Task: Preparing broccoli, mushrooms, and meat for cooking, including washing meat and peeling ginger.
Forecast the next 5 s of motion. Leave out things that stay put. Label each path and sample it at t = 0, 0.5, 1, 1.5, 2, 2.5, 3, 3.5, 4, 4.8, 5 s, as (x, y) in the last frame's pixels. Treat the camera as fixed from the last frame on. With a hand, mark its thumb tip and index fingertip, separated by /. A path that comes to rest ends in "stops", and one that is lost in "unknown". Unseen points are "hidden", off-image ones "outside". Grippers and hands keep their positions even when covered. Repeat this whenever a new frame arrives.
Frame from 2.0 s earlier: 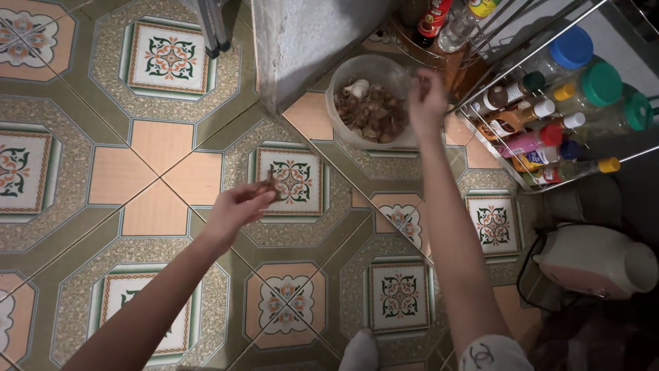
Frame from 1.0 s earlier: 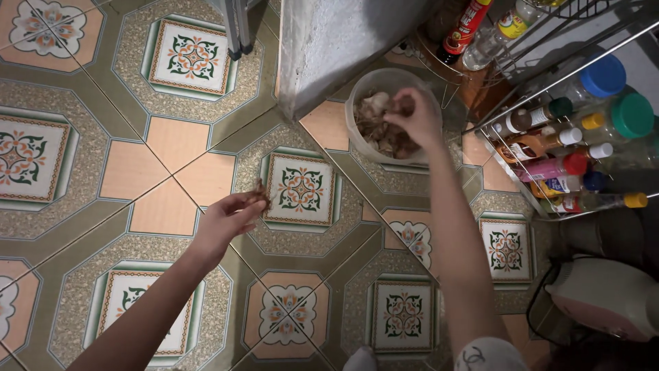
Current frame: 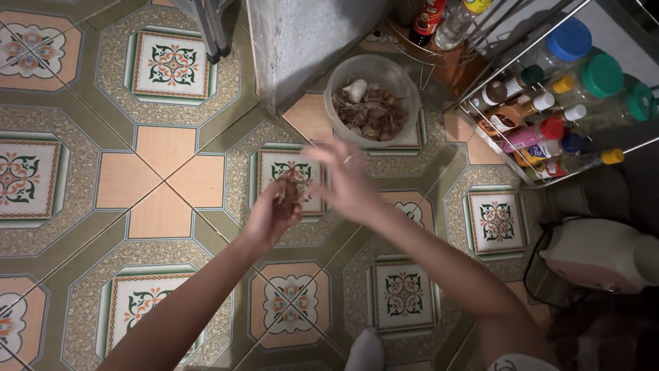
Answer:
brown shallot with dry roots: (285, 196) (247, 213) (213, 215) (201, 220) (201, 217) (204, 213) (200, 216) (199, 220) stops
whole white garlic bulb: (355, 90) (348, 96) (344, 99) (341, 102) (345, 78) (359, 61) (292, 105) stops
partial garlic head with stem: hidden hidden hidden hidden hidden hidden hidden (339, 98) (339, 98) (344, 82) (364, 64)
left hand: (282, 182)/(295, 187) (240, 194)/(257, 206) (204, 200)/(222, 210) (191, 205)/(212, 214) (191, 201)/(213, 211) (196, 202)/(214, 208) (191, 203)/(211, 210) (190, 204)/(210, 212) stops
right hand: (310, 184)/(313, 148) (331, 125)/(330, 117) (330, 122)/(330, 110) (352, 106)/(360, 86) (353, 96)/(367, 67) (364, 81)/(374, 58) (338, 111)/(347, 95) (344, 112)/(356, 107) (360, 90)/(370, 73) (354, 91)/(360, 72) (358, 80)/(372, 73)

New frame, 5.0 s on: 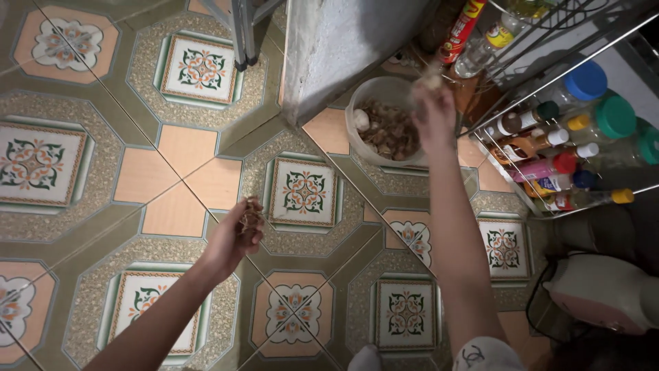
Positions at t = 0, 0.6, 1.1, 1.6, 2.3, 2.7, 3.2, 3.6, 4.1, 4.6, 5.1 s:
brown shallot with dry roots: (249, 217) (342, 202) (483, 250) outside hidden hidden outside hidden outside hidden outside
partial garlic head with stem: (429, 80) (551, 227) (647, 359) hidden hidden hidden hidden hidden hidden hidden hidden
left hand: (243, 204)/(261, 211) (346, 181)/(357, 194) (493, 201)/(503, 228) outside unknown
right hand: (420, 95)/(434, 90) (546, 244)/(539, 235) outside/(608, 368) unknown

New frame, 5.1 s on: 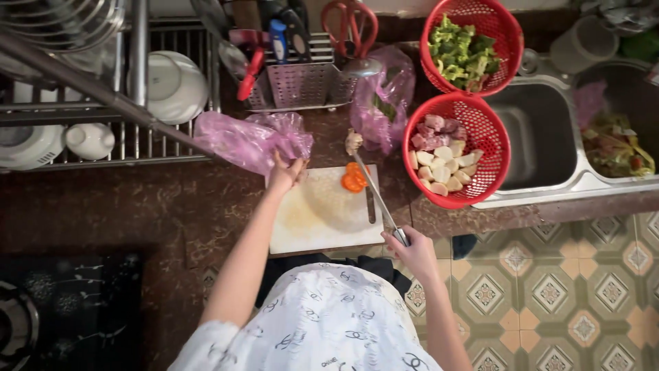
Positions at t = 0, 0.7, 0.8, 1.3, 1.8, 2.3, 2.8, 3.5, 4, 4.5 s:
brown shallot with dry roots: (300, 173) (271, 182) (266, 184) (236, 194) (258, 187) (275, 192) (310, 196) (287, 161) (270, 134) hidden
steel kitchen knife: (381, 203) (326, 136) (327, 130) (316, 116) (355, 113) (369, 212) (383, 208) (401, 217) stops
empty pink plastic bag: (255, 139) (274, 138) (272, 134) (273, 148) (313, 134) (316, 129) (316, 129) (309, 133) (301, 137) (294, 132)
left hand: (302, 160)/(286, 152) (310, 158)/(304, 159) (303, 159)/(303, 161) (227, 177)/(238, 178) (250, 168)/(255, 171) (264, 174)/(272, 174) (299, 185)/(306, 187) (314, 136)/(320, 143) (258, 120)/(264, 126) (288, 141)/(277, 140)
right hand: (384, 235)/(392, 243) (322, 174)/(335, 168) (322, 170)/(334, 164) (321, 161)/(327, 155) (354, 155)/(361, 142) (389, 228)/(394, 214) (397, 225)/(407, 212) (334, 137)/(326, 128) (332, 152)/(321, 133) (315, 128)/(316, 98)

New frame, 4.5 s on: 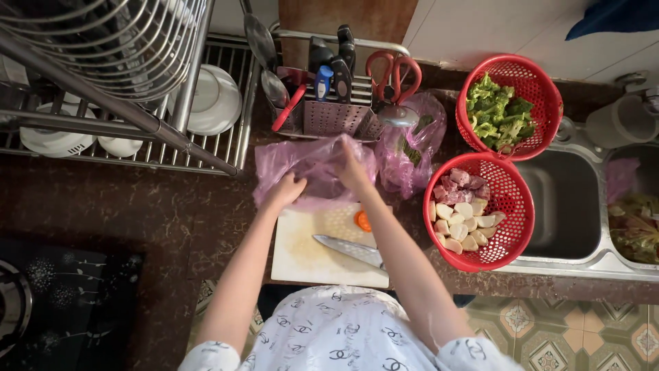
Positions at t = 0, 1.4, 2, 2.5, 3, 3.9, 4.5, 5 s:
brown shallot with dry roots: hidden hidden (323, 233) (354, 208) (363, 219) (330, 247) (332, 237) (326, 226)
steel kitchen knife: (358, 251) (358, 251) (358, 251) (358, 251) (358, 251) (358, 251) (383, 261) (408, 287)
empty pink plastic bag: (314, 170) (323, 226) (330, 235) stops
left hand: (305, 176)/(295, 171) (309, 212)/(303, 199) (325, 221)/(332, 217) (329, 198)/(330, 180) (281, 168)/(276, 159) (323, 253)/(327, 236) (329, 236)/(333, 234) (327, 226)/(329, 223)
right hand: (334, 168)/(341, 139) (352, 230)/(361, 206) (346, 217)/(343, 208) (360, 208)/(358, 202) (374, 220)/(366, 214) (344, 244)/(343, 222) (385, 278)/(393, 257) (440, 321)/(431, 294)

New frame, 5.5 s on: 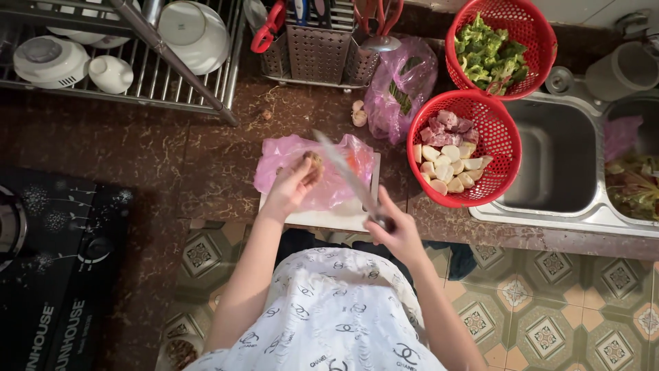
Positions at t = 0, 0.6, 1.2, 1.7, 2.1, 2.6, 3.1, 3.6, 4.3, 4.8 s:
brown shallot with dry roots: (311, 167) (320, 172) (319, 166) (316, 165) (323, 167) (320, 163) (317, 167) (296, 166) (313, 199) (311, 179)
steel kitchen knife: (355, 185) (313, 157) (313, 163) (311, 147) (315, 151) (335, 152) (333, 158) (331, 163) (327, 147) (319, 114)
left hand: (306, 163)/(312, 158) (319, 177)/(322, 165) (319, 171)/(324, 162) (320, 172)/(322, 160) (322, 174)/(326, 159) (321, 169)/(323, 159) (312, 169)/(316, 158) (290, 166)/(295, 156) (317, 205)/(316, 199) (316, 192)/(321, 183)
right hand: (370, 226)/(381, 187) (336, 193)/(332, 166) (327, 192)/(331, 161) (325, 185)/(328, 161) (326, 185)/(330, 160) (348, 172)/(340, 191) (352, 166)/(343, 193) (343, 169)/(340, 187) (333, 180)/(351, 142) (325, 155)/(348, 109)

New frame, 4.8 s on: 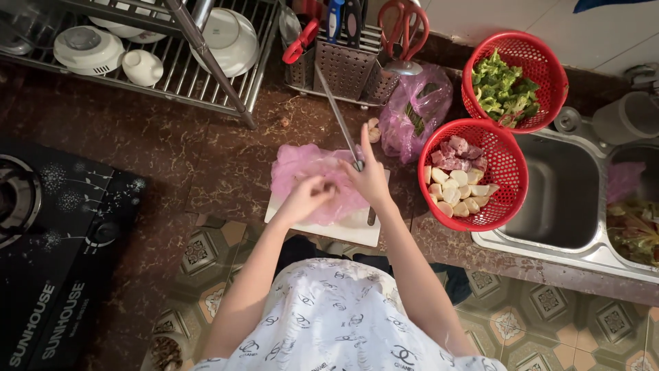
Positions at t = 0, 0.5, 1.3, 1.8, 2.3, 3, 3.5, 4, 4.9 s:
brown shallot with dry roots: (326, 188) (324, 172) (332, 174) (332, 177) (325, 176) (317, 177) (328, 187) (322, 176) (329, 179)
steel kitchen knife: (343, 126) (330, 164) (344, 155) (338, 168) (352, 165) (346, 165) (336, 164) (344, 171) (332, 164)
left hand: (330, 200)/(335, 192) (331, 175)/(334, 160) (328, 175)/(338, 165) (328, 178)/(333, 168) (331, 184)/(328, 169) (324, 185)/(321, 171) (332, 192)/(329, 179) (327, 182)/(322, 167) (336, 184)/(336, 168)
right hand: (343, 166)/(370, 124) (354, 197)/(352, 169) (359, 183)/(348, 170) (353, 187)/(346, 170) (363, 180)/(358, 202) (359, 179)/(352, 196) (345, 178)/(334, 190) (353, 179)/(346, 190) (348, 194)/(348, 171)

